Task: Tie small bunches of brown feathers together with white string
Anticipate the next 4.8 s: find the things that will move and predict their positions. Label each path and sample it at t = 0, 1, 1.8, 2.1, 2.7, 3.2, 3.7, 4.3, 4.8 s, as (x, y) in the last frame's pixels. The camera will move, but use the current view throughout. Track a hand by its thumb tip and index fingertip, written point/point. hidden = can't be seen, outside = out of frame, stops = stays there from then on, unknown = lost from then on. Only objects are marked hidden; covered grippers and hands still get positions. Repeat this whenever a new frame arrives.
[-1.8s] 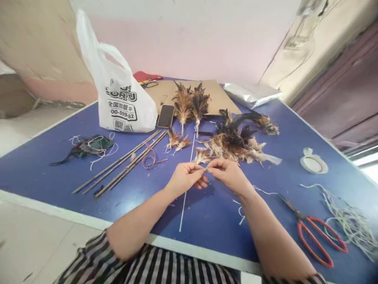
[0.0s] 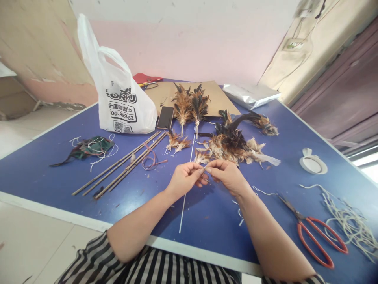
left hand: (205, 170)/(205, 172) (205, 170)/(205, 173) (205, 171)/(206, 174) (205, 172)/(207, 177) (206, 172)/(207, 178) (206, 173)/(209, 179) (208, 176)/(210, 179) (206, 172)/(207, 176) (204, 168)/(205, 171)

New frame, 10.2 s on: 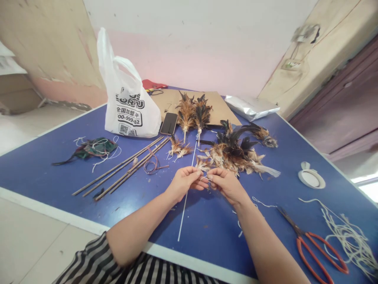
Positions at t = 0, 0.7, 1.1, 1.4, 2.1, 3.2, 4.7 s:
left hand: (202, 172)/(203, 175) (205, 177)/(204, 174) (204, 173)/(201, 169) (204, 173)/(201, 167) (201, 174)/(204, 171) (202, 173)/(200, 168) (204, 177)/(205, 168)

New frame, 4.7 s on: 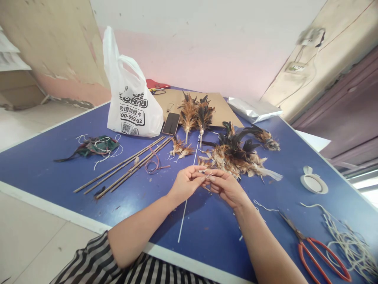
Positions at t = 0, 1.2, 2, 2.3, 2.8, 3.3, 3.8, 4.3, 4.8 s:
short white string: (207, 176) (210, 176) (205, 174) (215, 174) (240, 167) (284, 188) (281, 193) (253, 178) (228, 182)
small brown feather bunch: (206, 162) (206, 162) (206, 162) (206, 162) (206, 162) (206, 162) (206, 162) (206, 162) (212, 176)
thin white string strand: hidden hidden hidden (198, 167) (187, 159) (225, 187) (240, 196) hidden hidden
left hand: (207, 178)/(207, 170) (208, 181)/(207, 171) (200, 171)/(200, 166) (193, 167)/(193, 162) (178, 155)/(177, 150) (223, 189)/(224, 185) (244, 190)/(253, 184) (198, 173)/(194, 173) (203, 173)/(197, 170)
right hand: (210, 177)/(207, 174) (214, 173)/(215, 178) (211, 175)/(212, 179) (223, 172)/(225, 177) (243, 166)/(246, 172) (308, 173)/(314, 183) (302, 176)/(303, 183) (263, 171)/(261, 175) (232, 176)/(233, 179)

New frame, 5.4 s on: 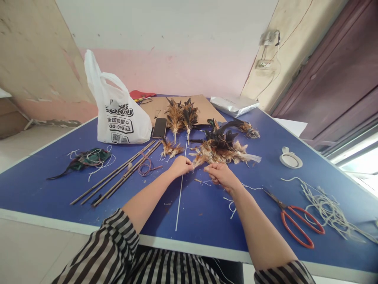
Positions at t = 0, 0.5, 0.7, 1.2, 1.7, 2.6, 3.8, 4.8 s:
short white string: (206, 173) (202, 173) (201, 175) (200, 178) (196, 173) stops
small brown feather bunch: (198, 161) (201, 162) (201, 162) (199, 162) (192, 158) (198, 158) (204, 167) (188, 158)
left hand: (194, 168)/(192, 170) (200, 172)/(199, 174) (198, 171)/(200, 175) (199, 178)/(201, 180) (195, 170)/(198, 170) (200, 172)/(201, 174) (199, 178)/(202, 179) (192, 166)/(195, 165)
right hand: (206, 168)/(208, 172) (200, 168)/(202, 172) (200, 169)/(202, 172) (198, 171)/(197, 174) (196, 173)/(199, 170) (201, 168)/(202, 169) (198, 171)/(198, 172) (202, 171)/(206, 164)

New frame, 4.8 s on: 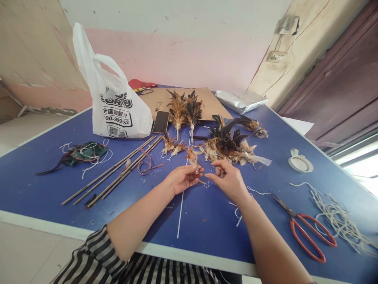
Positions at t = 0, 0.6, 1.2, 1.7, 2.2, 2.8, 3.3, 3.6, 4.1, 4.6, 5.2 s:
short white string: (204, 176) (204, 176) (211, 177) (210, 175) (210, 177) (211, 184) (199, 174) (195, 173) (211, 179) (197, 172) (203, 175)
small brown feather bunch: (193, 158) (198, 162) (204, 164) (205, 163) (213, 185) (224, 201) (207, 161) (205, 160) (219, 174) (205, 161) (208, 158)
left hand: (197, 168)/(200, 167) (203, 173)/(206, 175) (205, 177)/(209, 179) (206, 177)/(204, 182) (208, 186)/(206, 190) (212, 196)/(208, 202) (199, 167)/(199, 174) (196, 168)/(196, 176) (210, 182)/(209, 190) (197, 172)/(198, 178) (203, 170)/(202, 177)
right hand: (209, 174)/(212, 166) (203, 177)/(207, 168) (226, 163)/(220, 164) (221, 169)/(217, 166) (213, 172)/(210, 169) (213, 172)/(209, 172) (202, 175)/(200, 178) (198, 180)/(196, 186) (212, 172)/(212, 177) (199, 181)/(198, 184) (208, 176)/(206, 181)

